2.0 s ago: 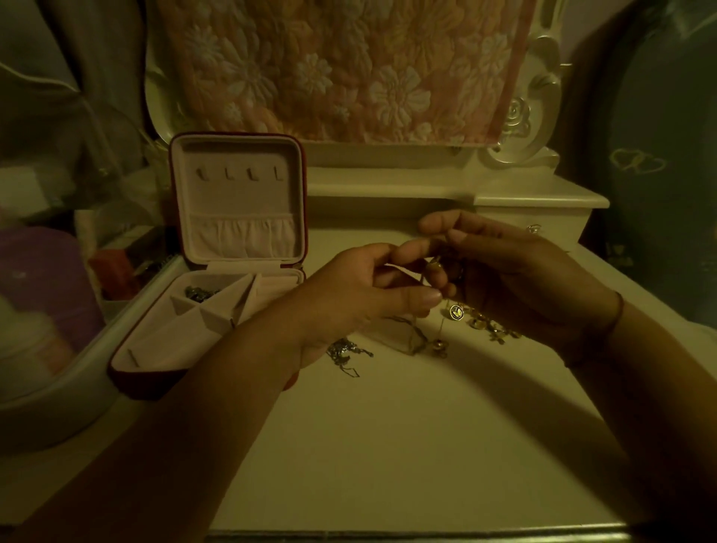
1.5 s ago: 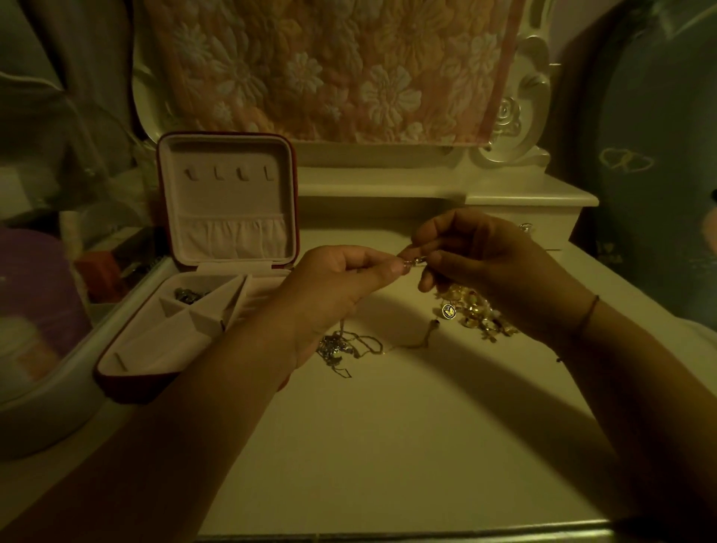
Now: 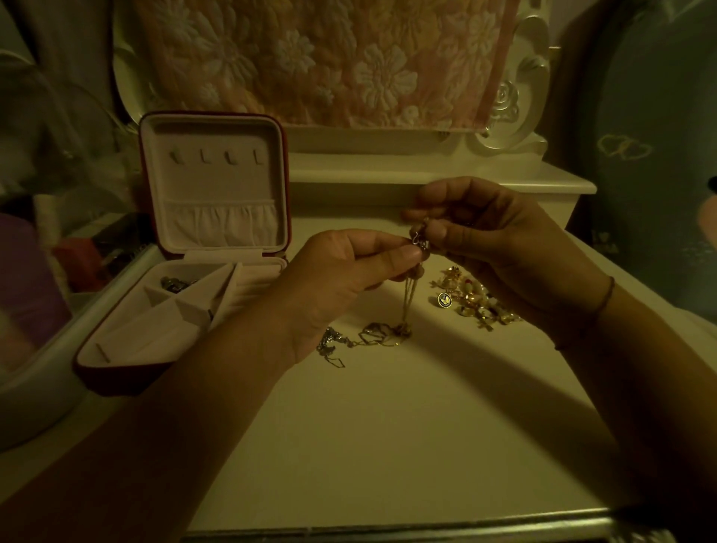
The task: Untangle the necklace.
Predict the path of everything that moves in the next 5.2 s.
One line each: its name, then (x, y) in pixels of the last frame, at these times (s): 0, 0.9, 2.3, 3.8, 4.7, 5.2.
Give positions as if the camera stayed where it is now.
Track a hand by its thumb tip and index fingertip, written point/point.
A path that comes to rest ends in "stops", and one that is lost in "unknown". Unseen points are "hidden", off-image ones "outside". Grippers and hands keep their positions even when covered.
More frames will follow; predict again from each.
tangled thin gold necklace with pendants: (410, 286) (403, 280) (393, 250) (397, 293) (450, 264) (473, 338)
left hand: (418, 251)/(430, 252) (400, 236)/(414, 237) (389, 227)/(404, 240) (373, 218)/(396, 230) (333, 202)/(352, 210) (394, 265)/(415, 281)
right hand: (437, 232)/(418, 198) (443, 223)/(429, 191) (422, 237)/(404, 221) (454, 219)/(445, 229) (613, 187)/(595, 188) outside

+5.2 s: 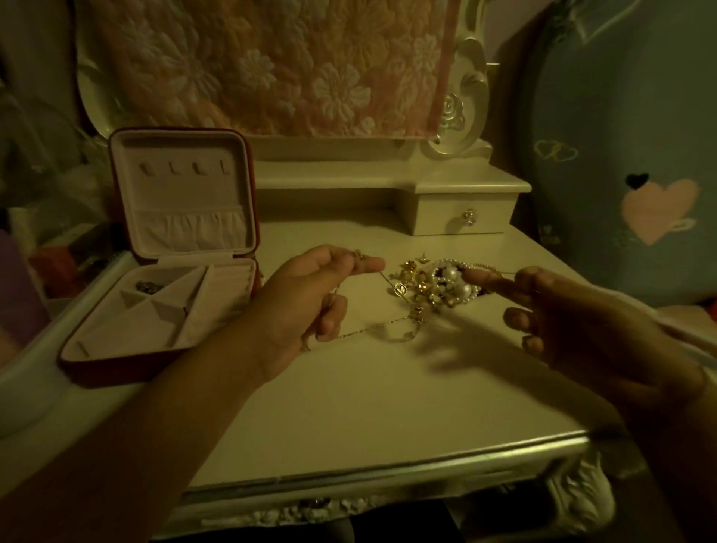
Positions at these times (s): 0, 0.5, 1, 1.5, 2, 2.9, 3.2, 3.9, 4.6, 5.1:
tangled thin gold necklace with pendants: (414, 316) (410, 385) (387, 386) (391, 391) (368, 375) (370, 366) (376, 364) (374, 363) (366, 362) (406, 370)
left hand: (347, 258)/(366, 271) (353, 353)/(360, 348) (359, 375)/(371, 378) (397, 381)/(410, 372) (378, 331)/(386, 336) (397, 344)/(403, 337) (391, 321)/(400, 336) (380, 306)/(390, 323) (379, 317)/(391, 309) (373, 310)/(381, 298)
right hand: (446, 507)/(414, 503) (509, 340)/(476, 347) (497, 345)/(500, 346) (416, 372)/(407, 359) (399, 371)/(396, 368) (416, 328)/(408, 315) (435, 309)/(427, 303) (444, 331)/(440, 319) (460, 296)/(452, 295) (480, 334)/(464, 310)

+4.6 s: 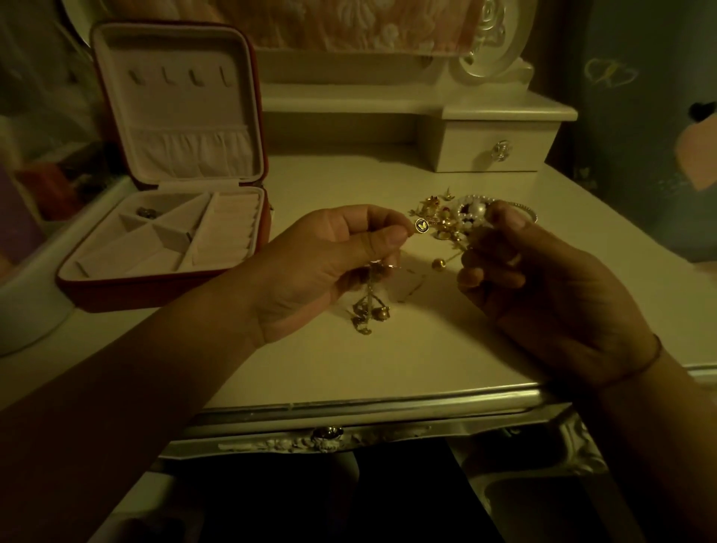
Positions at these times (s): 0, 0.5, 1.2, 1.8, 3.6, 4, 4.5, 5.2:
tangled thin gold necklace with pendants: (387, 291) (431, 301) (415, 301) hidden hidden (483, 290) (481, 289) (463, 274)
left hand: (403, 241)/(417, 234) (397, 233)/(406, 221) (384, 212)/(388, 191) unknown
right hand: (502, 215)/(490, 217) (521, 261)/(502, 236) (571, 232)/(563, 256) unknown

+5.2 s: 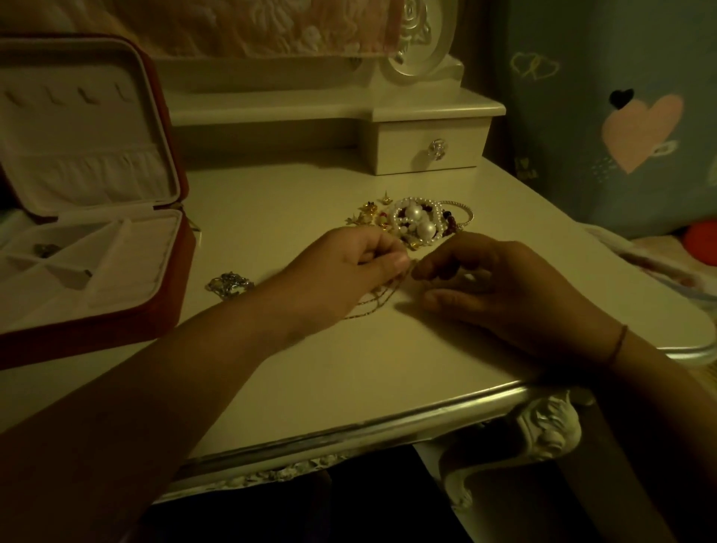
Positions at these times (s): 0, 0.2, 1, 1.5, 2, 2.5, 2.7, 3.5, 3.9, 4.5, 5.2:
tangled thin gold necklace with pendants: (392, 286) (394, 287) (396, 281) (411, 278) (407, 275) (407, 272) (408, 269) (421, 279) stops
left hand: (406, 256)/(416, 265) (411, 254)/(418, 260) (394, 236)/(415, 228) (405, 243)/(424, 239) (410, 256)/(418, 253) (411, 251)/(417, 244) (412, 251)/(418, 242) (422, 250)/(430, 237) (423, 258)/(427, 246) (414, 244)/(431, 251) (420, 245)/(428, 249)
right hand: (423, 295)/(409, 275) (416, 279)/(411, 271) (434, 265)/(417, 267) (460, 245)/(439, 248) (481, 221)/(449, 241) (462, 240)/(454, 253) (464, 253)/(453, 257) (485, 215)/(471, 231) (474, 209)/(462, 232) (473, 212)/(455, 229) (430, 259)/(437, 257)

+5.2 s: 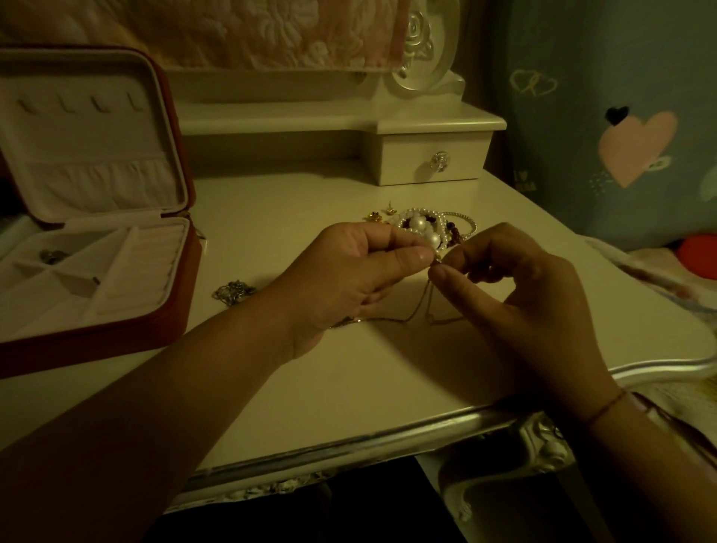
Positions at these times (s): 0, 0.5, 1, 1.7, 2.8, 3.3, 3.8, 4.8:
tangled thin gold necklace with pendants: (429, 293) (425, 299) (423, 300) (423, 302) (426, 303) (424, 306) (421, 309) (427, 313)
left hand: (429, 256)/(437, 261) (435, 271)/(435, 272) (421, 259)/(422, 271) (426, 265)/(435, 263) (415, 241)/(422, 266) (407, 230)/(422, 231) (418, 256)/(431, 250) (425, 258)/(431, 267)
right hand: (440, 270)/(446, 268) (434, 275)/(439, 270) (437, 273)/(444, 271) (445, 266)/(439, 269) (458, 255)/(456, 265) (450, 269)/(431, 269) (459, 259)/(441, 270) (439, 263)/(436, 251)

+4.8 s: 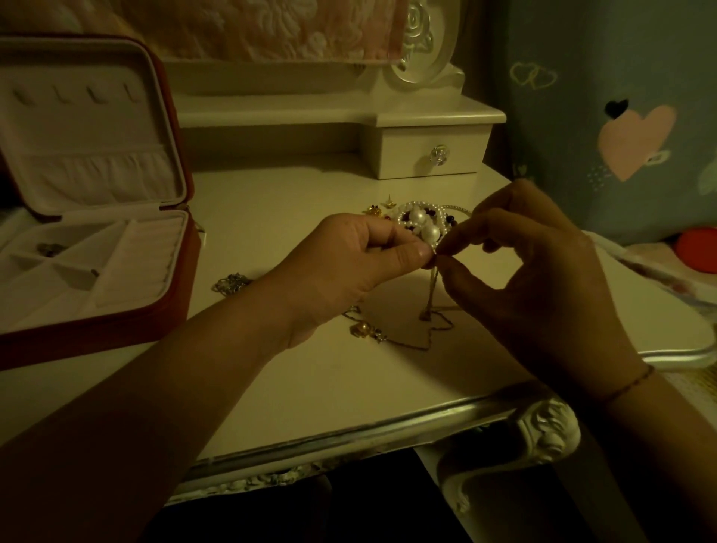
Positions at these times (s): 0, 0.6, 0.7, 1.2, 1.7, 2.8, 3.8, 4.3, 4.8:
left hand: (426, 250)/(432, 259) (422, 249)/(428, 261) (422, 249)/(428, 262) (414, 244)/(427, 255) (420, 250)/(424, 268) (422, 233)/(437, 245) (427, 247)/(429, 257) (427, 253)/(432, 263) (429, 250)/(422, 261)
right hand: (440, 254)/(437, 242) (428, 262)/(432, 252) (428, 261)/(434, 252) (426, 256)/(432, 247) (423, 260)/(429, 257) (429, 245)/(425, 247) (428, 249)/(427, 242) (424, 247)/(432, 254) (427, 253)/(440, 262)

